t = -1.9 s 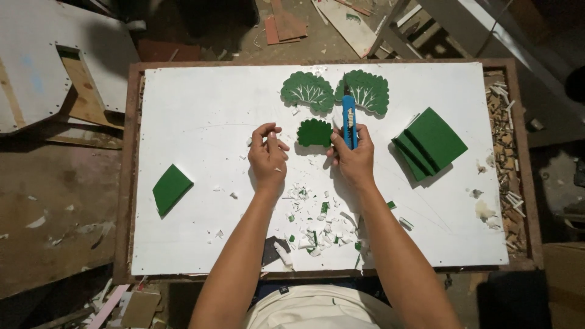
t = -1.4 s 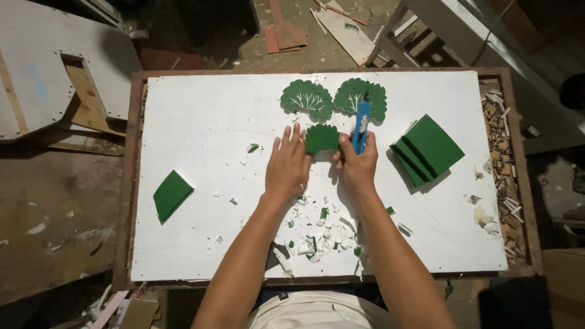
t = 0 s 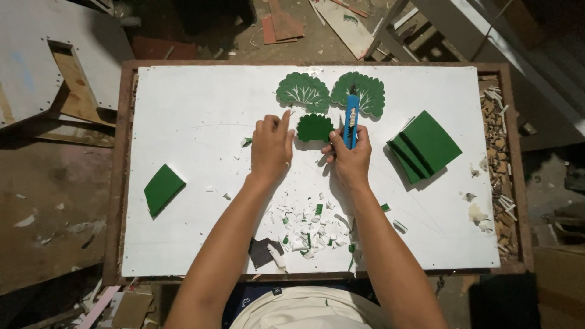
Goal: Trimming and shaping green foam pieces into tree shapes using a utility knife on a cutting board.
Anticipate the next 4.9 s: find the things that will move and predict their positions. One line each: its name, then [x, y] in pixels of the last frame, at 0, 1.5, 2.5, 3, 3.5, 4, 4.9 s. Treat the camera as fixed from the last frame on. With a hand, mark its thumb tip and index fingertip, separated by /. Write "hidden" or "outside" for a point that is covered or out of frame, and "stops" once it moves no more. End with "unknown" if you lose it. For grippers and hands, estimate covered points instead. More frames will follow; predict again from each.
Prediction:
blue utility knife: [351, 118] [346, 117] [325, 155] [318, 162] [318, 159] [312, 150] [314, 155]
small scalloped green foam piece: [314, 128] [308, 133] [302, 130] stops
left hand: [290, 130]/[289, 117] [305, 135]/[298, 115] [305, 133]/[298, 119] [310, 135]/[307, 123] [308, 135]/[305, 125] [302, 132]/[298, 118] [302, 139]/[304, 126]
right hand: [333, 133]/[343, 130] [329, 136]/[339, 133] [333, 151]/[316, 151] [323, 157]/[305, 159] [321, 154]/[305, 156] [313, 145]/[302, 150] [316, 149]/[302, 154]

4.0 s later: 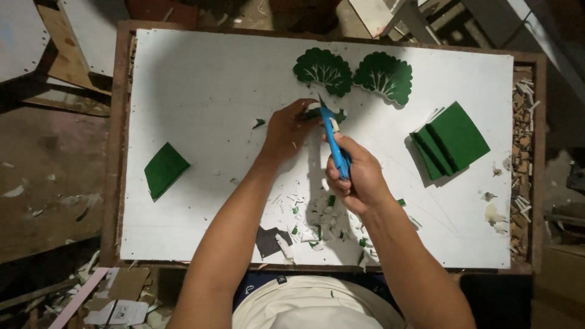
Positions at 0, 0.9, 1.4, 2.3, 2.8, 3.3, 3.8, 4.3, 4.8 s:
blue utility knife: [335, 139] [337, 146] [349, 151] [346, 154] [347, 153] [350, 155] [346, 158] stops
small scalloped green foam piece: [324, 114] [325, 113] [310, 117] stops
left hand: [321, 117]/[317, 101] [320, 124]/[324, 110] [318, 118]/[314, 107] [323, 119]/[317, 112] [324, 121]/[317, 118] stops
right hand: [337, 134]/[322, 138] [341, 139]/[324, 143] [355, 146]/[332, 148] [352, 149]/[331, 151] [352, 150]/[331, 149] [355, 150]/[335, 152] [350, 153]/[330, 154] stops

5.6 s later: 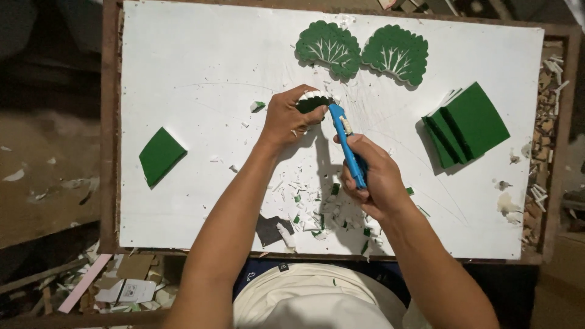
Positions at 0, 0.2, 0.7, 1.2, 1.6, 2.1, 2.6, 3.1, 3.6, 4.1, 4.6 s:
blue utility knife: [346, 143] [345, 141] [348, 140] [347, 139] [347, 142] [349, 142] [350, 140] [350, 140] [351, 142] [374, 134] [351, 145]
right hand: [351, 137]/[334, 141] [348, 135]/[330, 139] [352, 133]/[331, 137] [352, 134]/[329, 136] [352, 136]/[332, 140] [353, 135]/[344, 148] [353, 136]/[344, 146] [351, 137]/[344, 142] [350, 143]/[346, 144] [368, 146]/[375, 133] [357, 140]/[347, 119]

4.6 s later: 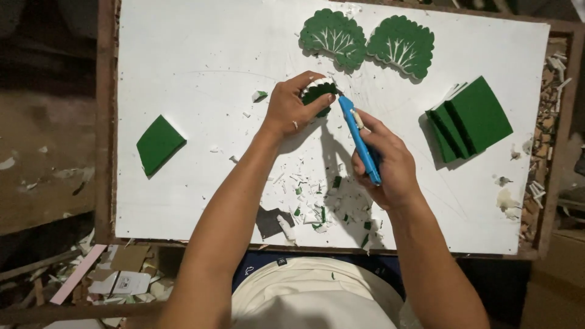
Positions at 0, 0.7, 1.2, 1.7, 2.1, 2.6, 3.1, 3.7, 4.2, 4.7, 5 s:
blue utility knife: [358, 137] [360, 132] [382, 117] [374, 122] [353, 123] [352, 126] [349, 127] [349, 127] [350, 123] stops
right hand: [365, 131]/[354, 110] [364, 127]/[356, 106] [379, 118]/[377, 102] [374, 139]/[377, 108] [356, 140]/[354, 107] [355, 144]/[353, 113] [354, 146]/[352, 115] [353, 144]/[352, 116] [354, 141]/[352, 113] stops

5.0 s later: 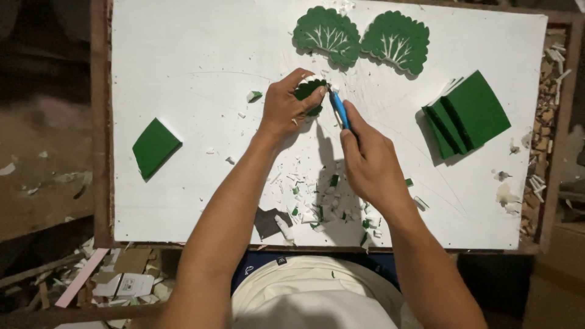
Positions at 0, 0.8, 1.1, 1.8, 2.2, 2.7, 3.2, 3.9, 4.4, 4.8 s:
blue utility knife: [344, 118] [346, 125] [343, 122] [356, 134] [361, 173] [361, 135] [354, 142] [353, 141] [350, 137] [361, 128]
left hand: [329, 87]/[322, 85] [327, 84]/[318, 85] [327, 85]/[319, 85] [329, 101]/[318, 85] [323, 91]/[320, 81] [323, 106]/[319, 89] stops
right hand: [348, 138]/[345, 109] [360, 140]/[353, 110] [357, 136]/[351, 108] [340, 153]/[355, 112] [365, 181]/[369, 147] [357, 149]/[368, 108] [354, 142]/[355, 112] [352, 141]/[353, 112] [349, 137]/[351, 108] [360, 131]/[365, 101]

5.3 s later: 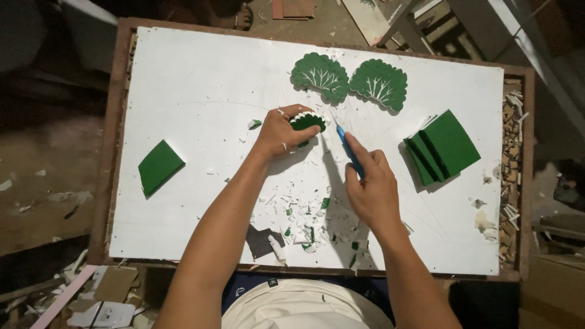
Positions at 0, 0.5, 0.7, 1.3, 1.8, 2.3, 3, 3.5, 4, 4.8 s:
blue utility knife: [350, 152] [342, 157] [342, 158] [343, 157] [341, 148] [350, 130] [348, 148] [334, 160] [334, 161] [344, 115]
left hand: [320, 133]/[314, 118] [318, 131]/[313, 117] [318, 131]/[313, 117] [317, 133]/[314, 119] [317, 134]/[314, 121] [316, 133]/[311, 121] [318, 125]/[313, 109] [318, 121]/[313, 111] stops
right hand: [353, 166]/[349, 136] [349, 175]/[342, 146] [348, 175]/[341, 147] [350, 174]/[336, 145] [348, 162]/[338, 137] [339, 143]/[342, 137] [345, 160]/[349, 135] [335, 172]/[335, 146] [334, 173]/[335, 148] [330, 126]/[330, 121]

